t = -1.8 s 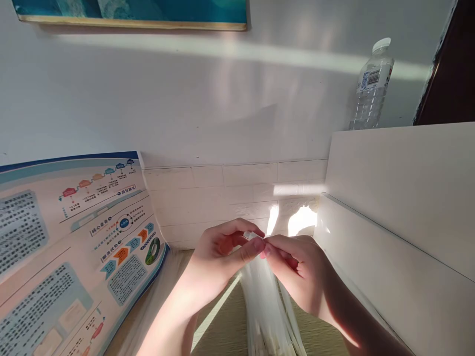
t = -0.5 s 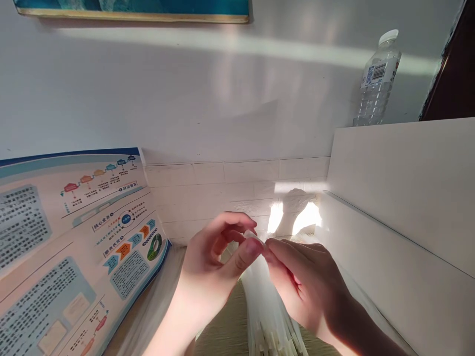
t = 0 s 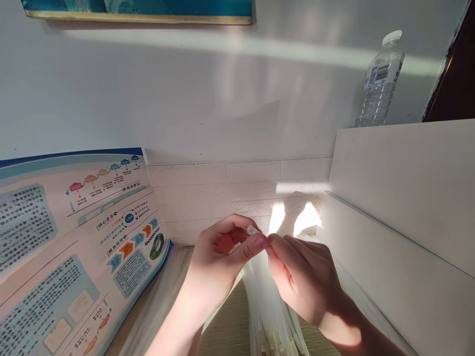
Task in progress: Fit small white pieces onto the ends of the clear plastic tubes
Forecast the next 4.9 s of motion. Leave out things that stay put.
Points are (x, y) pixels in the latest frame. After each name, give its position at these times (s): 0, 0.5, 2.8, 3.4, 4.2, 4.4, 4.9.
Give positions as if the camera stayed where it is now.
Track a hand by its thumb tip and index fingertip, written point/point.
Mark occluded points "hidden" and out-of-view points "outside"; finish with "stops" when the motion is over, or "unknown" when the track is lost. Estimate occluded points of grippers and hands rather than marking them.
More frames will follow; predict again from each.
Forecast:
clear plastic tube with white tip: (260, 235) (264, 237) (289, 302) (268, 238) (267, 243) (266, 244) (271, 240)
right hand: (275, 249)/(275, 267) (272, 250)/(276, 269) (295, 306)/(308, 332) (273, 260)/(282, 285) (269, 266)/(286, 292) (266, 264)/(276, 290) (277, 257)/(270, 266)

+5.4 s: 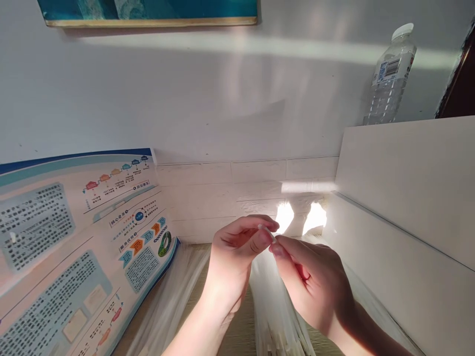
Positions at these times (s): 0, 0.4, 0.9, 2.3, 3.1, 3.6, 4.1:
clear plastic tube with white tip: (272, 238) (270, 246) (279, 237) (274, 250) (275, 226) (280, 237) (282, 240)
left hand: (274, 228)/(272, 228) (275, 236)/(270, 248) (278, 249)/(279, 236) (278, 250)/(280, 257) (273, 229)/(264, 215) (276, 244)/(266, 226) (274, 242)/(269, 237)
right hand: (278, 253)/(285, 278) (276, 260)/(277, 287) (281, 256)/(287, 282) (281, 257)/(289, 290) (282, 239)/(298, 260) (281, 244)/(287, 256) (280, 247)/(286, 267)

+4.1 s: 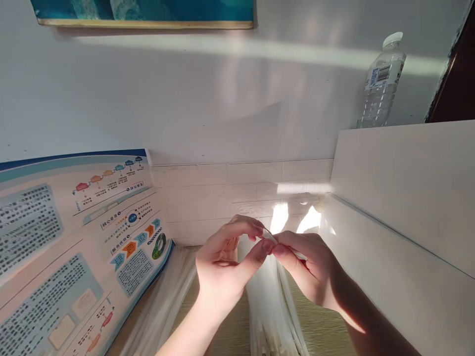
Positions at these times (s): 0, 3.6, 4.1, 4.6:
clear plastic tube with white tip: hidden (189, 287) (189, 298) (196, 312)
left hand: (268, 244)/(262, 239) (175, 329)/(174, 326) (176, 349)/(176, 345) outside

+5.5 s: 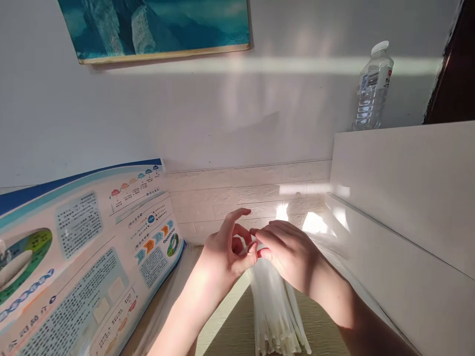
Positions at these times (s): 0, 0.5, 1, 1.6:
clear plastic tube with white tip: (257, 245) (269, 215) (269, 226) (269, 223)
left hand: (261, 245)/(250, 216) (274, 216)/(274, 214) (270, 221)/(268, 222) (265, 217)/(268, 219)
right hand: (260, 246)/(253, 243) (281, 216)/(277, 225) (270, 226)/(273, 243) (271, 226)/(267, 234)

